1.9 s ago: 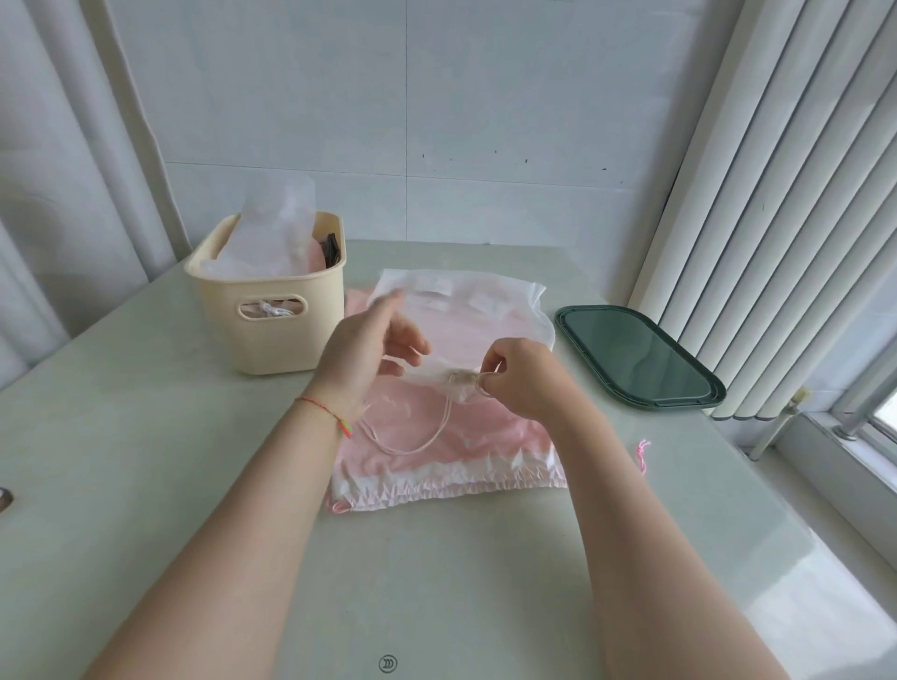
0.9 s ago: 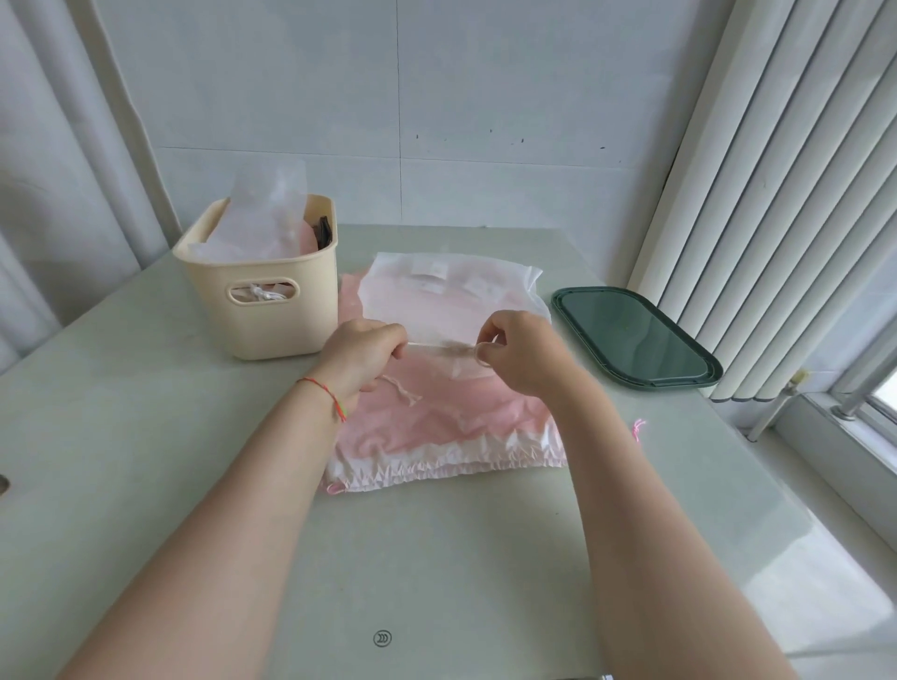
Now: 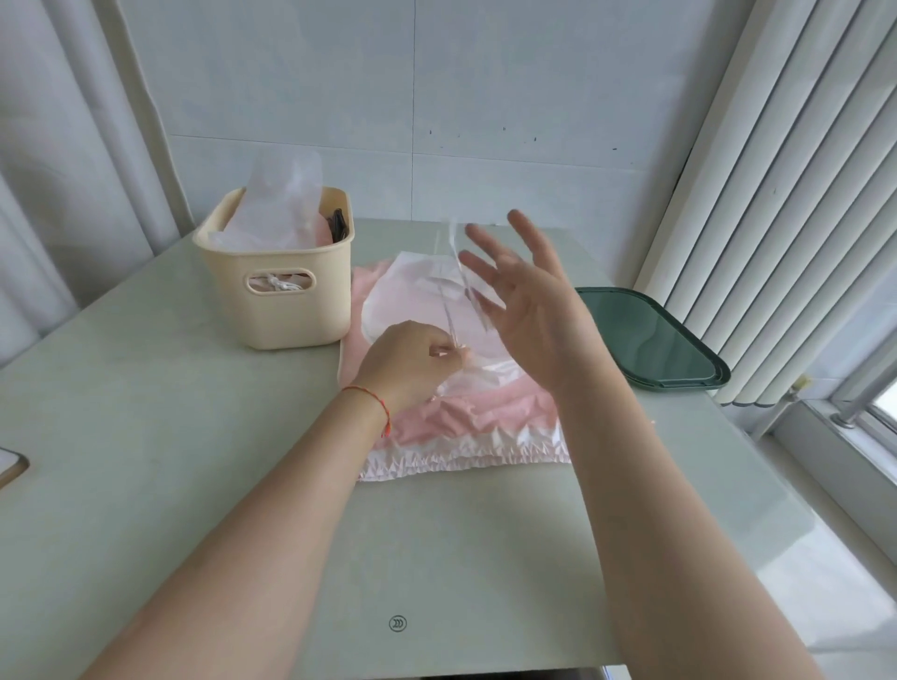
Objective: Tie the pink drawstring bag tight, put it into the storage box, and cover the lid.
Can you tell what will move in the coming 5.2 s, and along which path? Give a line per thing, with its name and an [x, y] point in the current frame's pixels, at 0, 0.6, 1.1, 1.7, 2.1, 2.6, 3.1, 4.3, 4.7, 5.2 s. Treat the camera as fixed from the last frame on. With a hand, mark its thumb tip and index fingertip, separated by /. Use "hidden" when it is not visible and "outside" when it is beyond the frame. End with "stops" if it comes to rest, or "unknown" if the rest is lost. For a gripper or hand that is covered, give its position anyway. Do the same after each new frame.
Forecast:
translucent white drawstring bag: [437, 303] [451, 294] [450, 294] [455, 292] [455, 289] [463, 288] [466, 290] [476, 301] [492, 305] [493, 304]
left hand: [464, 346]/[435, 373] [443, 325]/[453, 350] [445, 331]/[452, 350] [455, 333]/[453, 347] [449, 329]/[437, 325] [441, 341]/[443, 333] [440, 333]/[441, 335] [446, 343]/[443, 340] [470, 353]/[453, 344] [448, 345]/[441, 345]
right hand: [491, 269]/[500, 225] [455, 332]/[460, 330] [457, 340]/[469, 313] [459, 344]/[458, 327] [447, 344]/[458, 323] [451, 340]/[455, 335] [456, 329]/[444, 329] [454, 344]/[459, 357] [462, 344]/[458, 354] [461, 351]/[451, 348]

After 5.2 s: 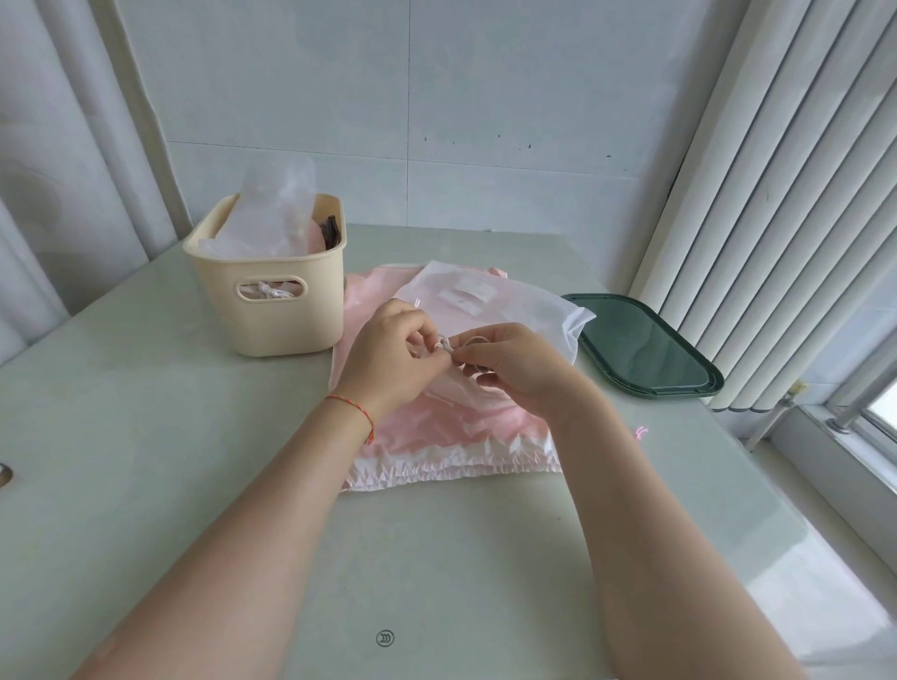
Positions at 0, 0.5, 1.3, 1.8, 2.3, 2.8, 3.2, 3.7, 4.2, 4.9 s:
translucent white drawstring bag: [485, 311] [478, 311] [469, 332] [460, 338] [460, 327] [459, 325] [453, 330] [456, 334] [455, 332] [477, 269]
left hand: [439, 352]/[433, 353] [425, 329]/[425, 358] [411, 349]/[413, 357] [410, 310]/[408, 320] [452, 359]/[447, 321] [450, 306]/[435, 301] [432, 309]/[436, 295] [440, 314]/[435, 299] [445, 314]/[420, 301] [382, 232]/[383, 216]
right hand: [452, 358]/[442, 355] [468, 338]/[460, 341] [494, 333]/[492, 344] [513, 338]/[527, 363] [486, 312]/[502, 310] [470, 307]/[488, 318] [480, 289]/[481, 301] [480, 305]/[483, 301] [487, 306]/[483, 308] [503, 248]/[516, 209]

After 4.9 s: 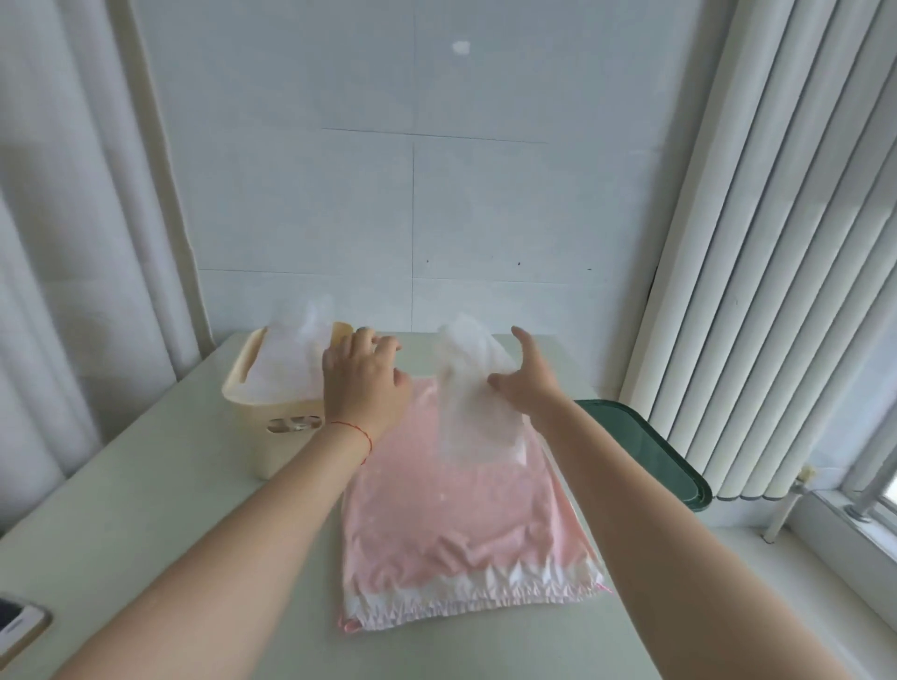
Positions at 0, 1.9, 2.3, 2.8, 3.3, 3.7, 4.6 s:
translucent white drawstring bag: [474, 395] [306, 361] [301, 380] [274, 345] stops
pink drawstring bag: [451, 491] [451, 491] [451, 491] [451, 491] [458, 446] [447, 405] [443, 404]
left hand: [390, 370]/[391, 353] [283, 417]/[299, 417] [284, 348]/[308, 337] [312, 375]/[325, 385] [402, 464]/[411, 461] [417, 489]/[405, 469] [354, 454]/[349, 446]
right hand: [496, 376]/[506, 340] [323, 407]/[326, 397] [315, 375]/[324, 365] [339, 422]/[332, 380] [423, 541]/[428, 461] [422, 457]/[428, 446] [534, 480]/[538, 454]

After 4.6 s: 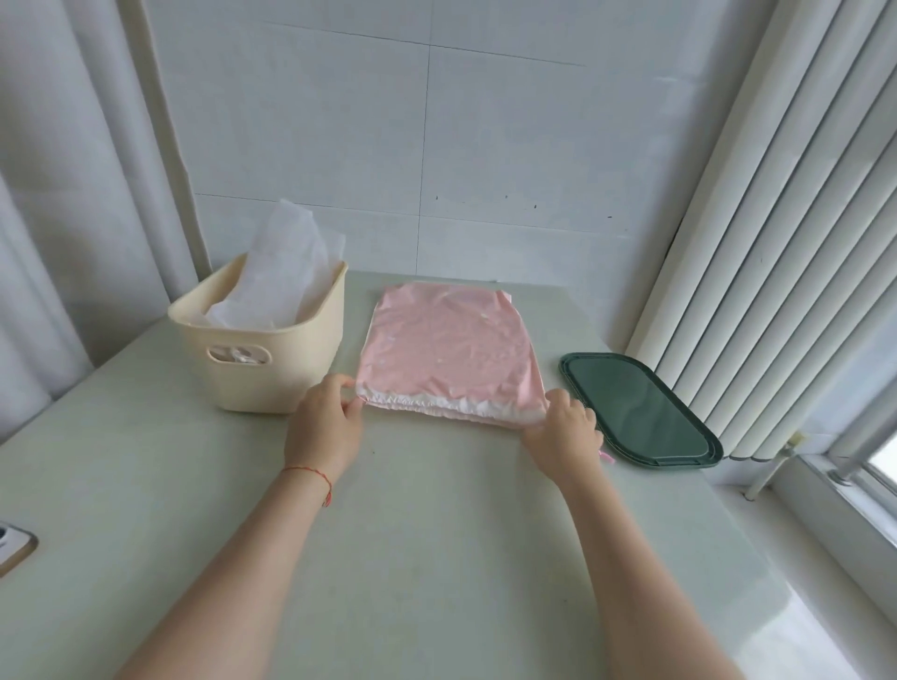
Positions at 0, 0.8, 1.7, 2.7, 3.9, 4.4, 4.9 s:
left hand: [357, 394]/[352, 385] [320, 399]/[321, 418] [378, 376]/[391, 386] [382, 405]/[346, 424] [436, 397]/[446, 417] [399, 375]/[409, 399] [438, 280]/[418, 245]
right hand: [542, 429]/[548, 404] [552, 393]/[560, 418] [527, 374]/[511, 399] [516, 392]/[548, 416] [480, 382]/[480, 417] [485, 384]/[495, 419] [494, 268]/[494, 261]

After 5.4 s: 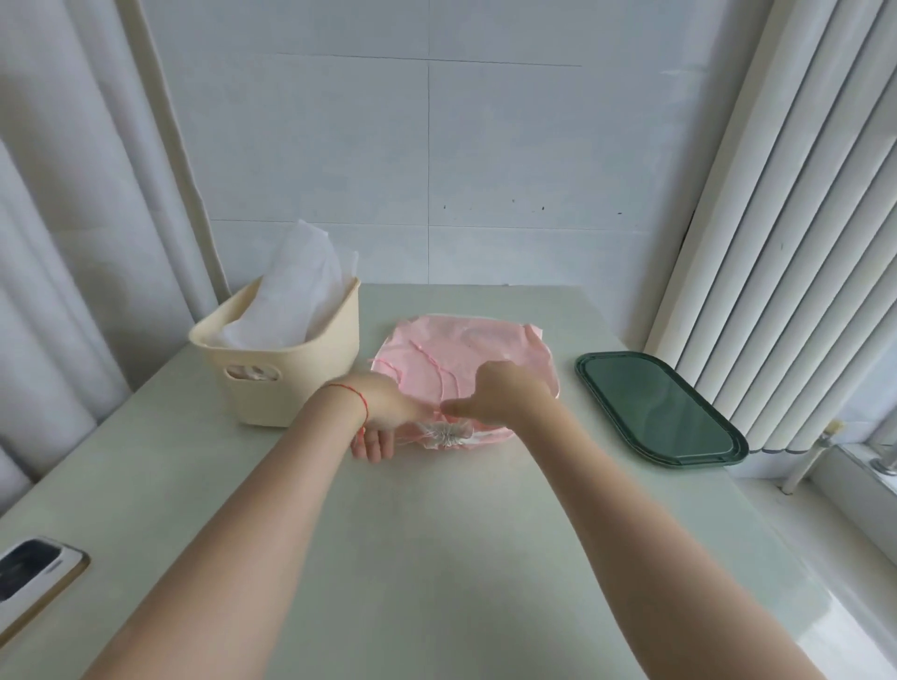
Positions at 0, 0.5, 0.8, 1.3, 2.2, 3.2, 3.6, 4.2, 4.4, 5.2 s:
pink drawstring bag: [460, 367] [458, 373] [460, 374] [463, 369] [465, 358] [463, 354] [463, 356] [466, 353] stops
left hand: [435, 409]/[392, 442] [421, 419]/[422, 426] [411, 415]/[413, 417] [455, 371]/[457, 386] [454, 361]/[456, 377] [450, 358]/[460, 361] [461, 376]/[461, 371] [455, 379]/[462, 357] [454, 372]/[458, 350] [459, 352]/[458, 351]
right hand: [444, 401]/[485, 405] [447, 403]/[489, 414] [483, 401]/[486, 414] [480, 350]/[498, 365] [496, 333]/[507, 370] [454, 381]/[454, 398] [452, 393]/[453, 402] [466, 386]/[459, 386] [458, 387]/[456, 386] [459, 377]/[455, 379]

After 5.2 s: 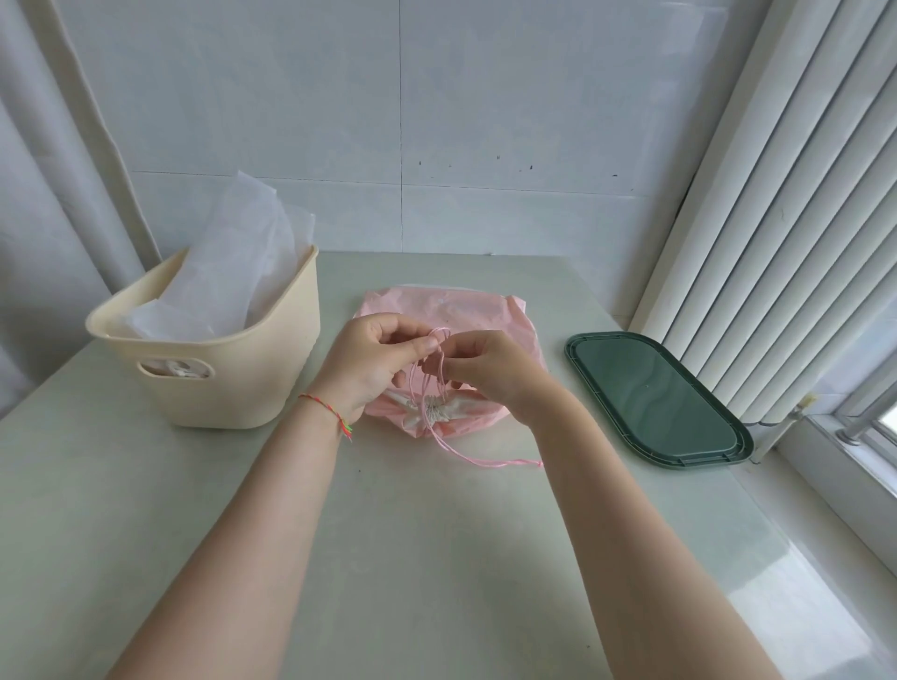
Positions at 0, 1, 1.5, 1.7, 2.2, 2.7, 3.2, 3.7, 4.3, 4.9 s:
left hand: [436, 341]/[435, 339] [395, 326]/[391, 341] [385, 320]/[389, 326] [388, 290]/[410, 331] [448, 462]/[462, 445] [452, 379]/[418, 393] [447, 338]/[453, 348] [456, 368]/[462, 382] [427, 349]/[436, 372] [428, 349]/[428, 346]
right hand: [436, 369]/[431, 372] [454, 368]/[468, 364] [481, 351]/[484, 355] [485, 360]/[483, 363] [489, 362]/[487, 364] [479, 360]/[480, 362] [466, 363]/[469, 365] [463, 359]/[482, 382] [436, 351]/[433, 346] [440, 366]/[451, 347]

